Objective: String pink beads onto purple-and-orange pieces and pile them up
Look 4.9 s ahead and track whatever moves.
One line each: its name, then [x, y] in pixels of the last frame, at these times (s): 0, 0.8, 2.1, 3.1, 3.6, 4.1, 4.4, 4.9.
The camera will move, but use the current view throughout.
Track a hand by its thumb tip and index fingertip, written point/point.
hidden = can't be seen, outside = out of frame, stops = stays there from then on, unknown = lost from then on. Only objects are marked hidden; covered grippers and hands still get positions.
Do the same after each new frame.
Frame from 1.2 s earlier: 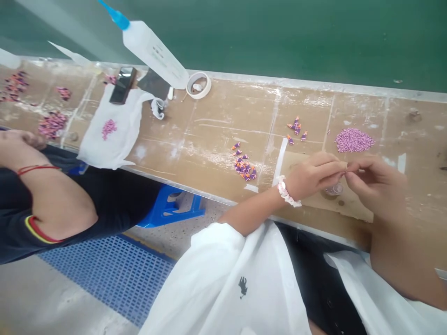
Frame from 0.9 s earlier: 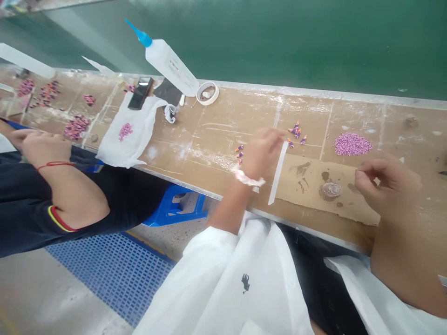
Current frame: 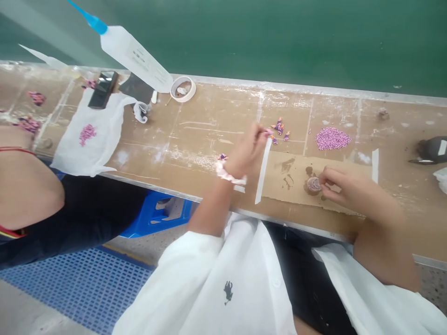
purple-and-orange piece: [270, 133] [311, 158] [315, 174] [286, 139] [287, 134] stops
small pink bead: hidden hidden hidden hidden hidden hidden [336, 150] [320, 163]
left hand: [265, 133]/[266, 137] [320, 155]/[310, 160] [326, 171]/[312, 176] [294, 141]/[292, 136] [295, 143]/[293, 140] [297, 145]/[297, 144] [298, 146]/[298, 145] [323, 162]/[318, 167]
right hand: [323, 184]/[327, 189] [324, 182]/[328, 187] [322, 179]/[324, 184] [341, 152]/[334, 152] [341, 152]/[337, 154] [342, 151]/[340, 151] [338, 153]/[338, 155] [322, 162]/[321, 165]

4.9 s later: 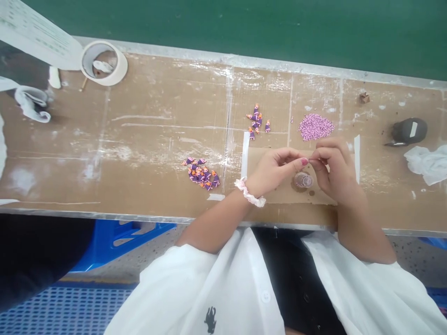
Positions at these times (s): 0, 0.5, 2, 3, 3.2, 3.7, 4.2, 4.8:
purple-and-orange piece: hidden hidden hidden hidden hidden hidden [314, 163] [303, 173]
small pink bead: [309, 161] [307, 163] [314, 170] hidden hidden hidden hidden hidden
left hand: [315, 161]/[307, 164] [313, 162]/[304, 166] [311, 173]/[313, 176] [302, 150]/[302, 152] [270, 163]/[272, 165] [208, 155]/[204, 163] [320, 170]/[313, 165] [309, 172]/[299, 175]
right hand: [312, 159]/[311, 163] [310, 164]/[307, 167] [315, 171]/[318, 175] [317, 177]/[320, 182] [316, 178]/[321, 183] [315, 181]/[321, 186] [326, 172]/[332, 178] [309, 177]/[313, 184]

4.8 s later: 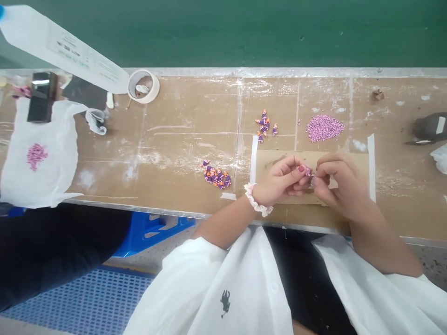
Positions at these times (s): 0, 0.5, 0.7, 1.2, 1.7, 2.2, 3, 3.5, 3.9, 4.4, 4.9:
purple-and-orange piece: [307, 172] [307, 176] [306, 176] [301, 175] [299, 168] [273, 129] hidden hidden hidden hidden hidden
small pink bead: hidden hidden hidden hidden hidden hidden [311, 166] [305, 167] [311, 170] [314, 176] [314, 177]
left hand: [313, 171]/[304, 175] [315, 173]/[304, 179] [314, 178]/[302, 179] [315, 180]/[301, 179] [308, 167]/[302, 170] [279, 139]/[278, 124] [310, 172]/[314, 169] [304, 172]/[307, 171] [312, 176]/[306, 177] [314, 183]/[309, 180] [314, 184]/[309, 183]
right hand: [315, 177]/[318, 183] [312, 179]/[314, 186] [312, 178]/[313, 186] [309, 181]/[308, 186] [331, 161]/[331, 162] [339, 143]/[335, 144] [310, 166]/[311, 172] [313, 171]/[308, 171] [311, 176]/[309, 176] [313, 180]/[317, 183] [314, 179]/[316, 186]

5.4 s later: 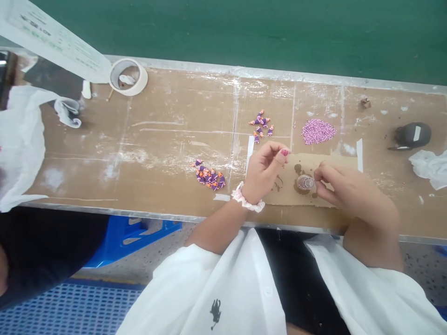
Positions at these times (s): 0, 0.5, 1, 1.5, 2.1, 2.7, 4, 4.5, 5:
purple-and-orange piece: hidden hidden hidden [221, 178] [256, 158] [309, 167] [309, 176] [310, 176] [264, 124]
left hand: [289, 149]/[287, 156] [289, 148]/[289, 157] [211, 181]/[214, 183] [225, 181]/[220, 185] [261, 159]/[254, 164] [315, 167]/[305, 165] [316, 176]/[308, 176] [316, 177]/[307, 177] [275, 132]/[266, 118]
right hand: [319, 180]/[324, 189] [311, 183]/[317, 190] [311, 187]/[317, 192] [312, 186]/[320, 193] [311, 184]/[315, 189] [320, 173]/[326, 180] [315, 178]/[321, 186] [313, 179]/[319, 186] [336, 143]/[330, 141]

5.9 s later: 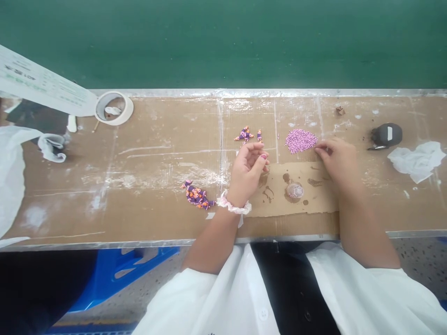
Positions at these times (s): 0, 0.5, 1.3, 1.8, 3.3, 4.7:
small pink bead: [315, 148] [306, 160] [295, 175] [299, 180] hidden hidden
left hand: [267, 156]/[264, 149] [295, 171]/[294, 171] [296, 178]/[291, 180] [297, 183]/[295, 185] [290, 169]/[287, 172] [228, 182]/[229, 182]
right hand: [318, 149]/[315, 151] [307, 159]/[309, 162] [296, 180]/[296, 180] [301, 180]/[303, 185] [303, 185]/[309, 191] [307, 177]/[310, 184]

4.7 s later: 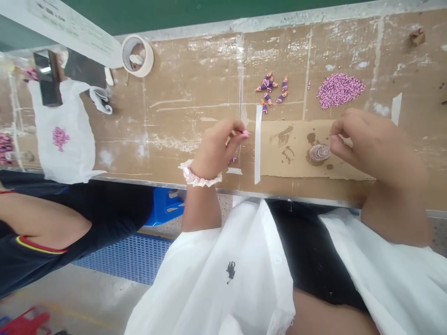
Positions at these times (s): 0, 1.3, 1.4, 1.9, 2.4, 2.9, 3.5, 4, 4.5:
purple-and-orange piece: [245, 133] [315, 136] [316, 136] [314, 135] [315, 135] [314, 136] [270, 87] hidden hidden
left hand: [246, 135]/[247, 136] [326, 130]/[310, 145] [327, 131]/[310, 146] [329, 132]/[311, 146] [328, 134]/[311, 145] [328, 134]/[312, 145] [272, 81]/[271, 81] [281, 83]/[279, 93] [283, 87]/[280, 102]
right hand: [337, 135]/[340, 143] [326, 147]/[327, 152] [325, 146]/[327, 151] [323, 146]/[325, 153] [325, 147]/[326, 152] [325, 147]/[327, 154] [365, 101]/[362, 99] [326, 104]/[324, 106] [309, 90]/[309, 100]

